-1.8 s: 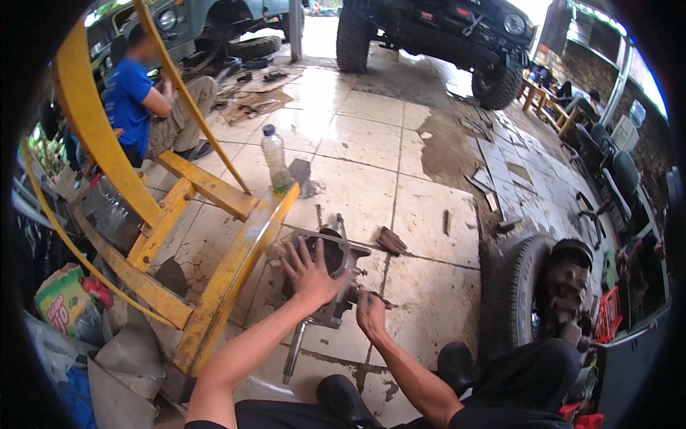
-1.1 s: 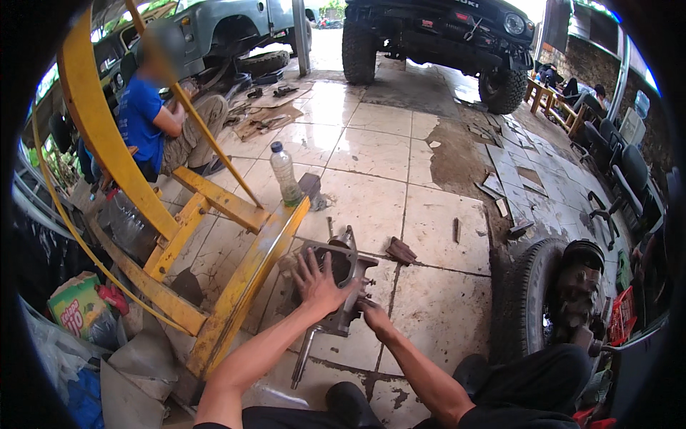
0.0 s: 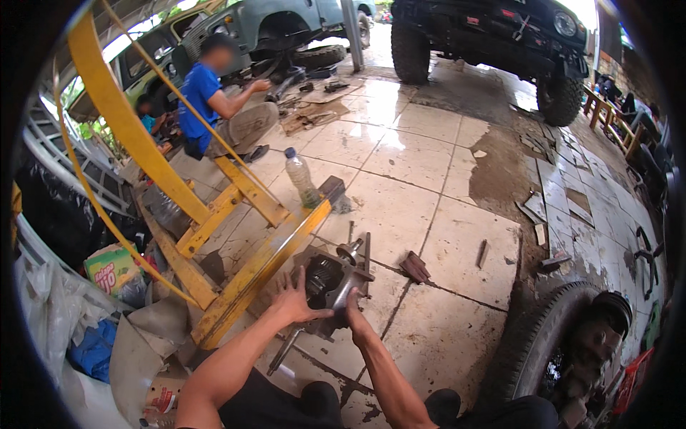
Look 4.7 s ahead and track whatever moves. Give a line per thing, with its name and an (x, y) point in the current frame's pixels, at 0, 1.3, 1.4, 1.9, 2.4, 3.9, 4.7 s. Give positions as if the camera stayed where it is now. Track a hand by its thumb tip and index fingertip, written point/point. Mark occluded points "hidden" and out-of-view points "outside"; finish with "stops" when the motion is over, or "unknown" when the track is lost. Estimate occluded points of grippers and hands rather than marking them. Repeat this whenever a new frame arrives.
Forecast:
left hand: (332, 316)/(298, 266) (341, 325)/(321, 271) (337, 329)/(320, 276) (332, 334)/(322, 278) (330, 336)/(322, 278) (323, 336)/(306, 278) (336, 326)/(310, 273)
right hand: (357, 286)/(344, 297) (367, 283)/(348, 287) (367, 284)/(345, 290) (365, 286)/(344, 287) (371, 280)/(354, 280) (360, 306)/(359, 314) (375, 290)/(361, 293)

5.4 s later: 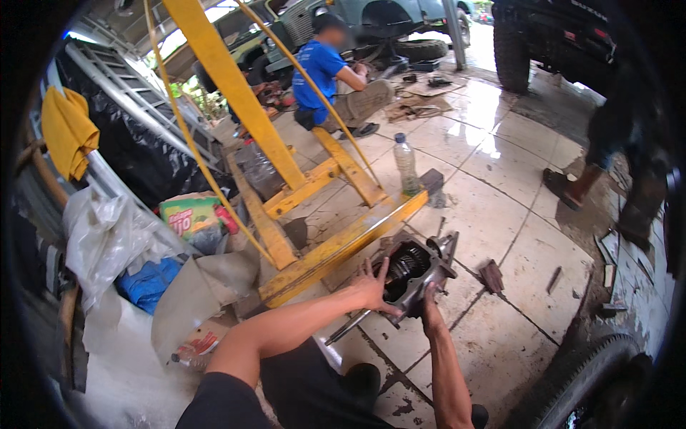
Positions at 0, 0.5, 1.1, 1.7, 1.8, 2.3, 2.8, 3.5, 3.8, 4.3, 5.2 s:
left hand: (398, 316)/(384, 257) (396, 316)/(381, 258) (396, 315)/(381, 258) (395, 318)/(381, 260) (394, 316)/(380, 258) (397, 316)/(384, 258) (399, 317)/(386, 257) (397, 316)/(383, 257) (386, 316)/(374, 255) (391, 312)/(377, 253) (430, 282)/(416, 232)
right hand: (434, 284)/(419, 285) (437, 289)/(417, 289) (436, 284)/(422, 286) (432, 286)/(418, 291) (433, 290)/(419, 292) (426, 288)/(420, 297) (432, 289)/(418, 298) (434, 303)/(418, 303) (433, 302)/(410, 303) (431, 306)/(412, 307) (416, 316)/(418, 304)

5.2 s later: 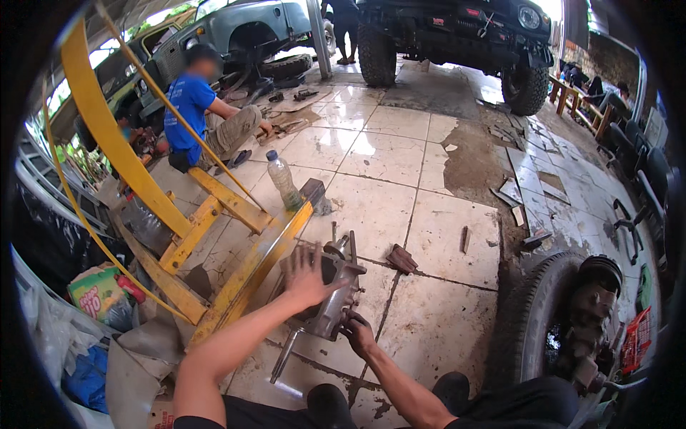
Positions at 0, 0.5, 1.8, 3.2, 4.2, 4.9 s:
metal gearbox housing with shaft: (322, 292) (307, 292) stops
folded brown sandpaper piece: (345, 320) (380, 324) (387, 284) (366, 282) (376, 286) (377, 276)
left hand: (345, 285)/(314, 243) (357, 294)/(350, 259) (379, 263)/(376, 261) (364, 253)/(361, 245) (369, 290)/(372, 277) (374, 280)/(368, 264)
right hand: (345, 322)/(342, 311) (382, 315)/(382, 311) (420, 270)/(389, 257) (364, 293)/(369, 280) (386, 279)/(386, 264) (388, 280)/(375, 274)

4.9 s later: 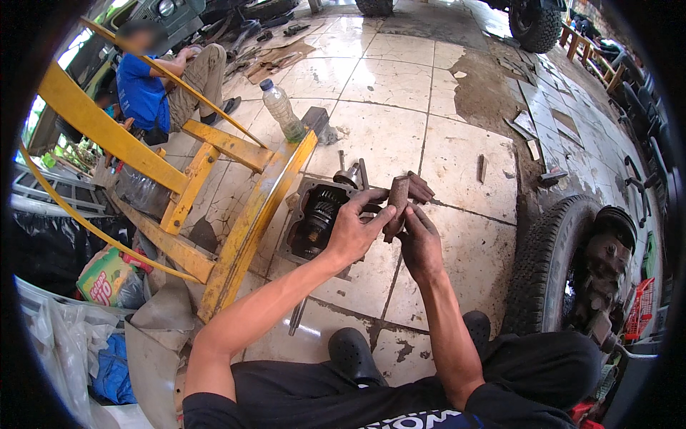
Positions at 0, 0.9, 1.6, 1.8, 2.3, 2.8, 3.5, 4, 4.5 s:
metal gearbox housing with shaft: (322, 225) (339, 229) (326, 230) (325, 233) (326, 232) (329, 228) (337, 223) (344, 213) (337, 223)
folded brown sandpaper piece: (397, 206) (404, 236) (355, 255) (347, 251) (347, 253) (353, 254) (360, 250) (365, 248) (359, 253)
left hand: (394, 211)/(385, 193) (358, 192)/(351, 189) (332, 232)/(286, 203) (332, 227)/(292, 201) (336, 227)/(294, 201) (338, 227)/(296, 202) (346, 226)/(298, 203) stops
right hand: (409, 209)/(394, 204) (402, 232)/(406, 239) (357, 237)/(345, 246) (348, 243)/(348, 252) (350, 237)/(348, 243) (354, 247)/(350, 245) stops

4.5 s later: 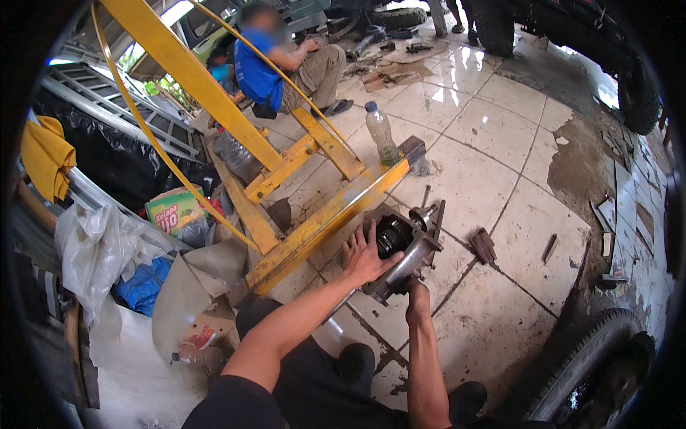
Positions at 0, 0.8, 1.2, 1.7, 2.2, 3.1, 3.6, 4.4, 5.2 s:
metal gearbox housing with shaft: (398, 251) (397, 251) (395, 251) (392, 255) (387, 252) (384, 254) (383, 254) (388, 253) (389, 253)
folded brown sandpaper piece: (407, 284) (407, 285) (406, 281) (402, 282) (401, 280) (393, 279) (394, 277) (403, 277) (405, 279)
left hand: (404, 256)/(371, 218) (400, 255)/(370, 218) (398, 254)/(369, 218) stops
right hand: (409, 277)/(401, 275) (409, 279)/(400, 280) (408, 278)/(398, 277) (401, 276)/(394, 276) (402, 278)/(398, 276) (389, 277)/(399, 276) (394, 277)/(401, 273) stops

